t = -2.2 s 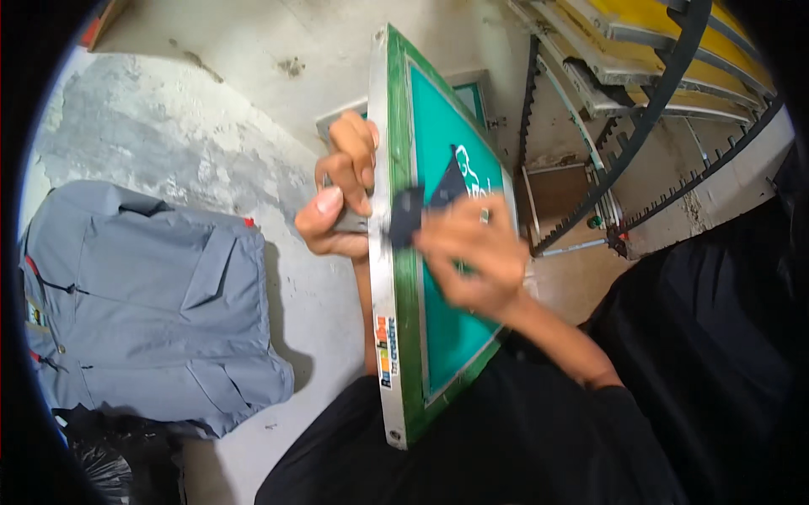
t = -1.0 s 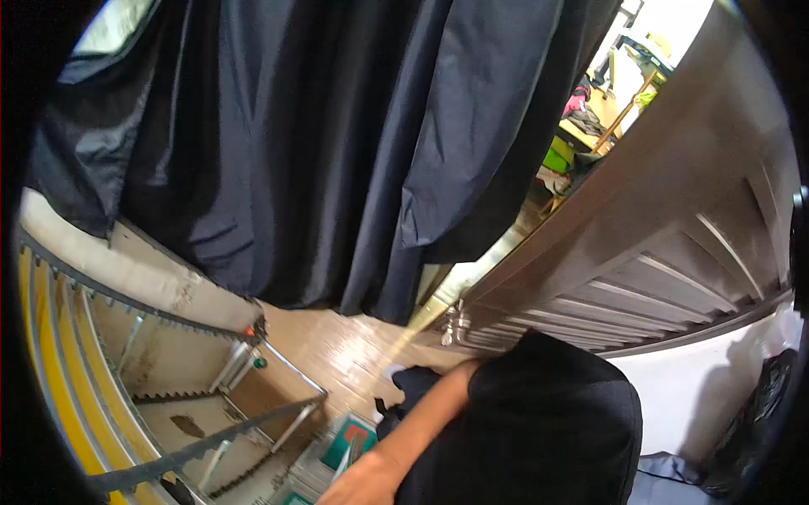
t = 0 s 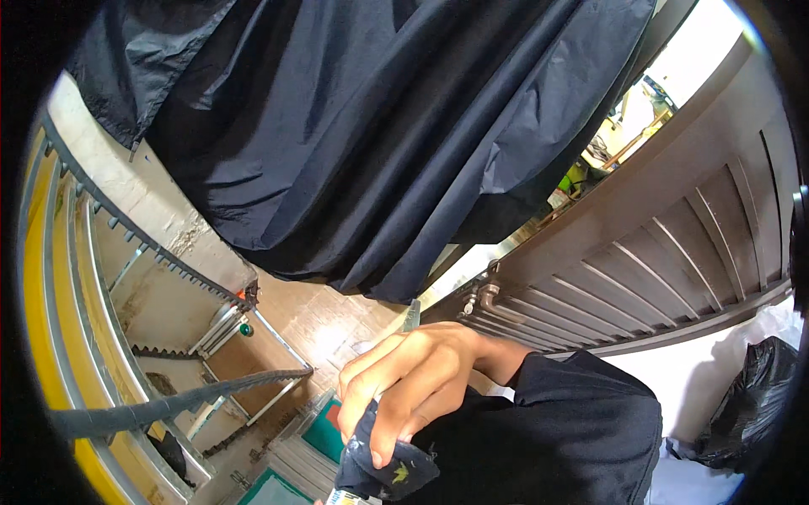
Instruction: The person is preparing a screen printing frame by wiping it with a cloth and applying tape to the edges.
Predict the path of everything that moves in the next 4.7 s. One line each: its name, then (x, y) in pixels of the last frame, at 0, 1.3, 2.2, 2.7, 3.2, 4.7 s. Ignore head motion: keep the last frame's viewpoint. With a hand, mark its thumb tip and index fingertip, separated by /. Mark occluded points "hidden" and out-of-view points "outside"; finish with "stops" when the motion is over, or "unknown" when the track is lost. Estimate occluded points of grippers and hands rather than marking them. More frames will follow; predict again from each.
green-mesh screen printing frame with white design: (354, 495) (350, 449) (348, 489) (335, 455) (332, 434) (358, 485)
dark cloth with small yellow mark: (383, 465) hidden (325, 467) (281, 408) (294, 419) (311, 491)
left hand: outside/(304, 504) (368, 474)/(345, 478) (354, 490)/(335, 491) (334, 473)/(324, 479) (334, 449)/(298, 441) (358, 503)/(311, 490)
right hand: (396, 442)/(382, 454) (357, 437)/(328, 427) (347, 459)/(322, 451) (307, 456)/(284, 401) (331, 449)/(302, 417) (347, 502)/(305, 473)

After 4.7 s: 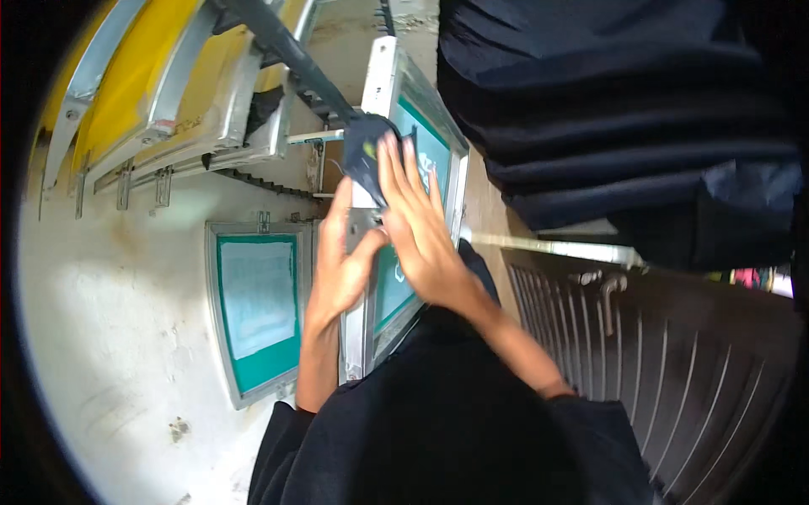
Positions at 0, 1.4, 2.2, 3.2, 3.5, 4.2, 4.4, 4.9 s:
green-mesh screen printing frame with white design: (402, 215) (451, 267) (448, 245) (435, 244) (429, 235) stops
dark cloth with small yellow mark: (369, 149) (436, 113) (402, 104) (426, 121) (409, 125) (430, 120) (445, 123) (425, 122)
left hand: (377, 231)/(354, 172) (450, 342)/(370, 283) (468, 358)/(369, 323) (462, 377)/(359, 344) (449, 359)/(356, 328) (432, 370)/(346, 336) (430, 365)/(345, 331) (433, 364)/(350, 335)
right hand: (386, 195)/(387, 134) (438, 156)/(419, 123) (408, 129)/(387, 103) (423, 142)/(406, 130) (405, 141)/(378, 119) (421, 135)/(413, 129) (443, 133)/(418, 118) (430, 141)/(409, 120)

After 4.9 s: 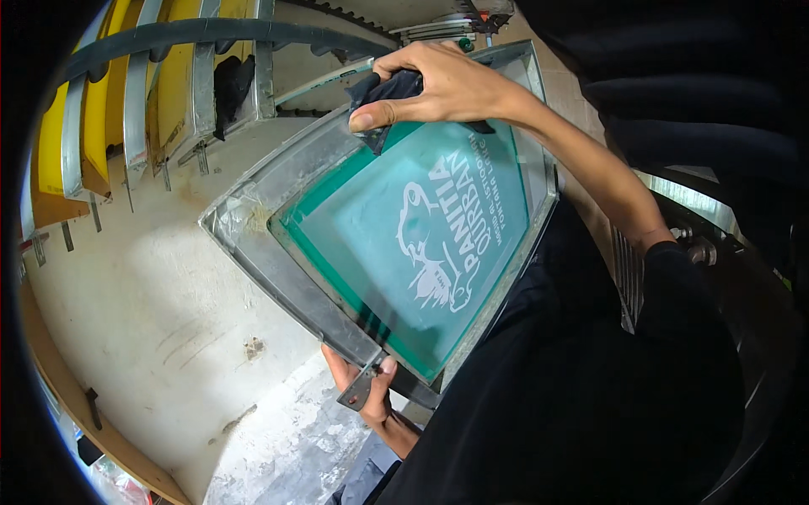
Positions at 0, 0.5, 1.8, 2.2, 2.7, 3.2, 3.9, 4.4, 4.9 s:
green-mesh screen printing frame with white design: (423, 221) (471, 180) (435, 220) (422, 236) (413, 224) (423, 221) (417, 223) (416, 239) (418, 217)
dark cloth with small yellow mark: (386, 96) (389, 92) (487, 52) (388, 116) (378, 139) (415, 116) (409, 113) (407, 135) (415, 116)
left hand: (389, 360)/(328, 319) (501, 297)/(468, 247) (377, 350)/(372, 337) (383, 390)/(379, 385) (389, 366)/(339, 338) (399, 359)/(349, 318) (392, 350)/(349, 316) (392, 351)/(354, 320) (395, 342)/(346, 313)
right hand: (366, 137)/(385, 87) (404, 154)/(382, 102) (493, 49)/(485, 43) (377, 145)/(377, 133) (397, 137)/(404, 130) (405, 121)/(409, 117) (388, 120)/(397, 119) (391, 130)/(397, 130) (408, 106)/(415, 109)

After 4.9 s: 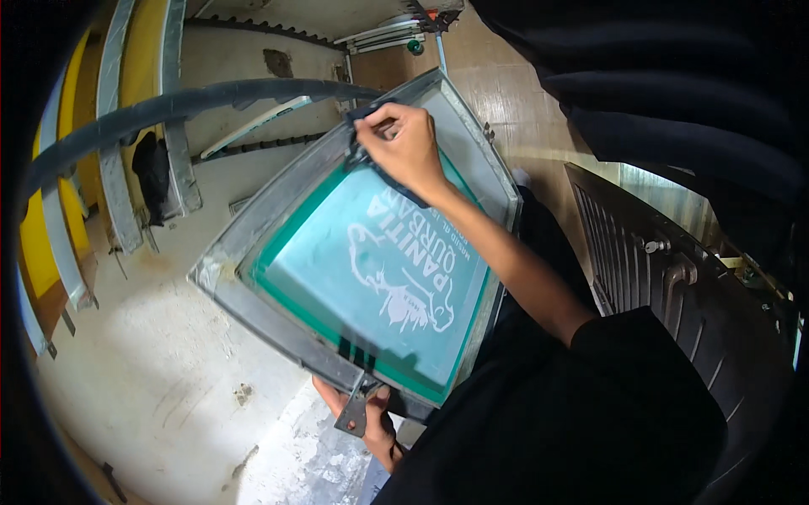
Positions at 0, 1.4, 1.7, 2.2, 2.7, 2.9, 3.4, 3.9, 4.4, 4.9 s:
green-mesh screen printing frame with white design: (383, 252) (390, 253) (396, 243) (397, 251) (393, 254) (388, 252) (406, 239) (399, 237) (408, 230) (393, 261)
dark cloth with small yellow mark: (367, 141) (480, 145) (473, 108) (464, 100) (473, 123) (506, 162) (524, 180) (528, 193) (526, 187) (513, 214)
left hand: (379, 392)/(323, 366) (369, 419)/(361, 413) (375, 411)/(357, 394) (369, 418)/(349, 409) (361, 417)/(361, 415) (356, 410)/(364, 409) (375, 389)/(326, 383) (345, 401)/(342, 402) (353, 387)/(353, 383) (352, 421)/(329, 411)
right hand: (358, 130)/(366, 133) (488, 132)/(486, 129) (473, 105)/(467, 97) (471, 113)/(459, 99) (480, 145)/(468, 129) (506, 178)/(496, 164) (521, 185)/(519, 181) (526, 206)/(526, 204) (521, 192)/(520, 188) (520, 216)/(517, 213)

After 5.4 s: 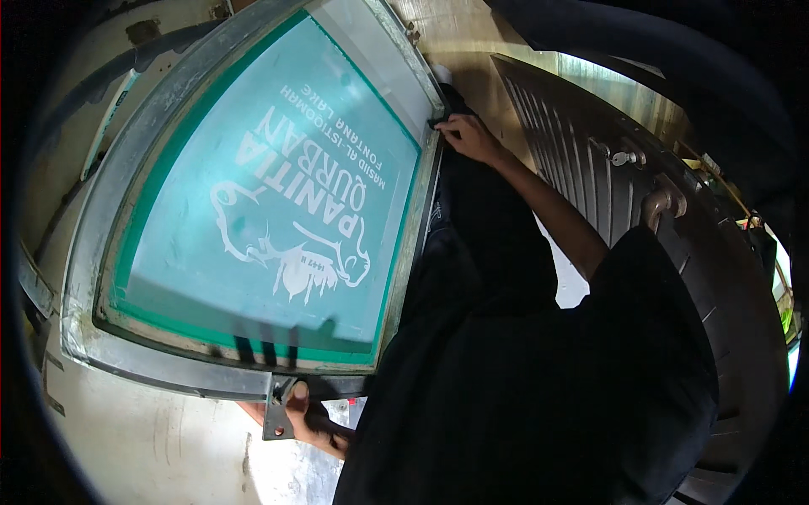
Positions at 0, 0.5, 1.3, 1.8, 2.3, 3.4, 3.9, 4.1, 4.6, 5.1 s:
green-mesh screen printing frame with white design: (278, 189) (275, 232) (299, 487) (372, 459) (386, 459) (362, 502) (277, 426) (309, 404) (320, 441) (312, 411)
dark cloth with small yellow mark: (439, 122) (450, 166) (283, 498) hidden hidden outside outside outside outside outside
left hand: (283, 380)/(231, 376) (303, 386)/(239, 355) (355, 454)/(289, 463) (396, 431)/(354, 429) (413, 450)/(374, 439) (341, 472)/(313, 467) outside outside outside outside
right hand: (453, 125)/(445, 117) (455, 168)/(448, 161) outside (383, 489)/(367, 493) (378, 487)/(361, 486) outside unknown

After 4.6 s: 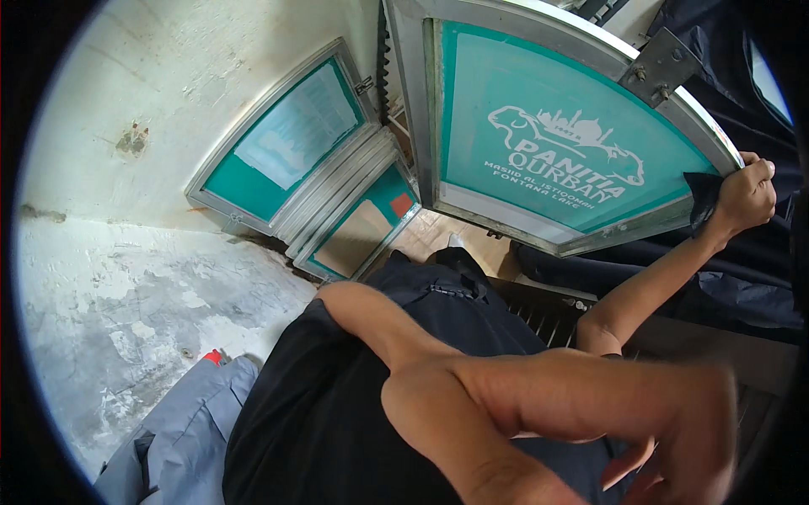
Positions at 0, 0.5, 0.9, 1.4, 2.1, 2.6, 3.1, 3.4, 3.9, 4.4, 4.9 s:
green-mesh screen printing frame with white design: (556, 145) (556, 142) (548, 136) (568, 133) (658, 151) (675, 178) (577, 155) (534, 149) (461, 133) (439, 127) (402, 140)
dark cloth with small yellow mark: (703, 198) (706, 205) (708, 201) (711, 178) (689, 165) (631, 131) (675, 134) (608, 14) outside stops
black cloth rag: outside outside outside outside outside outside outside outside outside outside (584, 59)
left hand: (584, 223)/(534, 66) (573, 309)/(555, 160) (490, 351)/(418, 162) outside (665, 7)/outside (661, 135)/(612, 95) (508, 163)/(457, 141) (445, 178)/(402, 149) (329, 194)/(301, 168) (295, 187)/(270, 161) (216, 219)/(203, 189)
right hand: (766, 154)/(734, 141) (771, 184)/(745, 163) (772, 174)/(747, 156) (771, 145)/(748, 141) (741, 165)/(747, 154) (708, 165)/(715, 143) (712, 106)/(713, 89) (647, 11)/(645, 15) outside (584, 25)/(596, 22) (600, 83)/(593, 79)

